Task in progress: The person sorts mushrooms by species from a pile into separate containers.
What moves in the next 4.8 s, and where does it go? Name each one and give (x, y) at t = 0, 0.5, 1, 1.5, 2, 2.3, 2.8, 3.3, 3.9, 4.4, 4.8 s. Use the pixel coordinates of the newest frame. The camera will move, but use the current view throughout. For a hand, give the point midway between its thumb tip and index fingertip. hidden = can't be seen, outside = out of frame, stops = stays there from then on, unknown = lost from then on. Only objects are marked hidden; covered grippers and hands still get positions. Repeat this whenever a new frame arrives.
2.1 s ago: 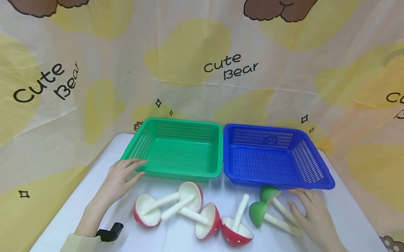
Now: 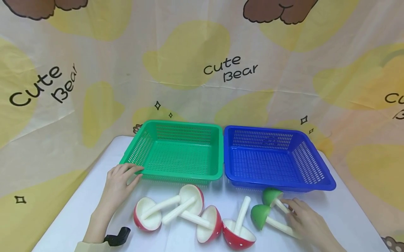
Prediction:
green-capped toy mushroom: (275, 200) (281, 204) (282, 204) (274, 191) (250, 174) (233, 168) (216, 159) (200, 157) (183, 160) (182, 163) (181, 165)
right hand: (283, 209) (290, 213) (293, 213) (282, 197) (260, 182) (243, 173) (224, 163) (208, 160) (190, 161) (187, 164) (185, 165)

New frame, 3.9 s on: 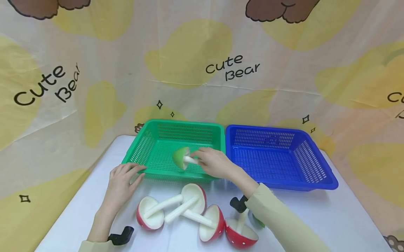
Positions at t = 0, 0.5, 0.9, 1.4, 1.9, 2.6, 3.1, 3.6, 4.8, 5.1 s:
green-capped toy mushroom: (186, 159) (184, 162) (183, 164) (183, 167) stops
right hand: (192, 160) (189, 162) (187, 164) (189, 166) (193, 162) (207, 160) (220, 168) (235, 179) (270, 203) (273, 209)

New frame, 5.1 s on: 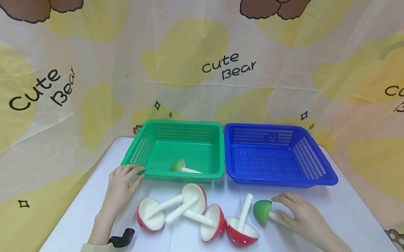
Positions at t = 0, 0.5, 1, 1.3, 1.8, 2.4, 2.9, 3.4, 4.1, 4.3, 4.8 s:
green-capped toy mushroom: (269, 214) (268, 211) (268, 211) (268, 211) (269, 206) (265, 199) (252, 187) (233, 175) (208, 152) (204, 147) (193, 145)
right hand: (273, 207) (273, 209) (272, 207) (273, 206) (275, 202) (271, 195) (258, 183) (237, 171) (212, 149) (207, 144) (195, 142)

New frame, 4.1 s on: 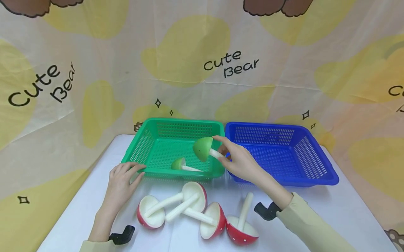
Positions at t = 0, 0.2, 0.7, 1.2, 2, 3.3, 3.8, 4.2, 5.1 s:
green-capped toy mushroom: (210, 151) (205, 146) (194, 144) (191, 149) (194, 156) (198, 156) stops
left hand: (141, 172) (141, 172) (141, 172) (141, 172) (141, 172) (142, 174) (152, 181) (163, 191) (173, 199)
right hand: (213, 148) (208, 143) (196, 141) (194, 146) (195, 154) (208, 149) (224, 149) (237, 153) (282, 169)

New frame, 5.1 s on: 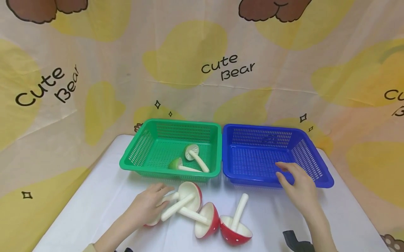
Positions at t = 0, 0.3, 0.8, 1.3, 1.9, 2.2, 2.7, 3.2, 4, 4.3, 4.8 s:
red-capped toy mushroom with white spots: (153, 211) (153, 210) (153, 209) (153, 209) (154, 207) (155, 202) (164, 188) (193, 175) (231, 162) (238, 159) (248, 154)
left hand: (169, 197) (169, 198) (169, 199) (167, 199) (163, 197) (166, 193) (178, 186) (205, 183) (240, 172) (246, 168) (254, 169)
right hand: (275, 170) (285, 177) (295, 182) stops

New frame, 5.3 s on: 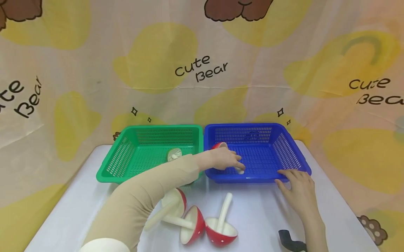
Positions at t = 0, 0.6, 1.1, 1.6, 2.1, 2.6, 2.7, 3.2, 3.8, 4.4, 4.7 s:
left hand: (233, 168) (235, 170) (232, 166) (230, 169) (220, 169) (206, 178) (202, 180) (180, 189) (170, 203) (166, 208) (165, 208)

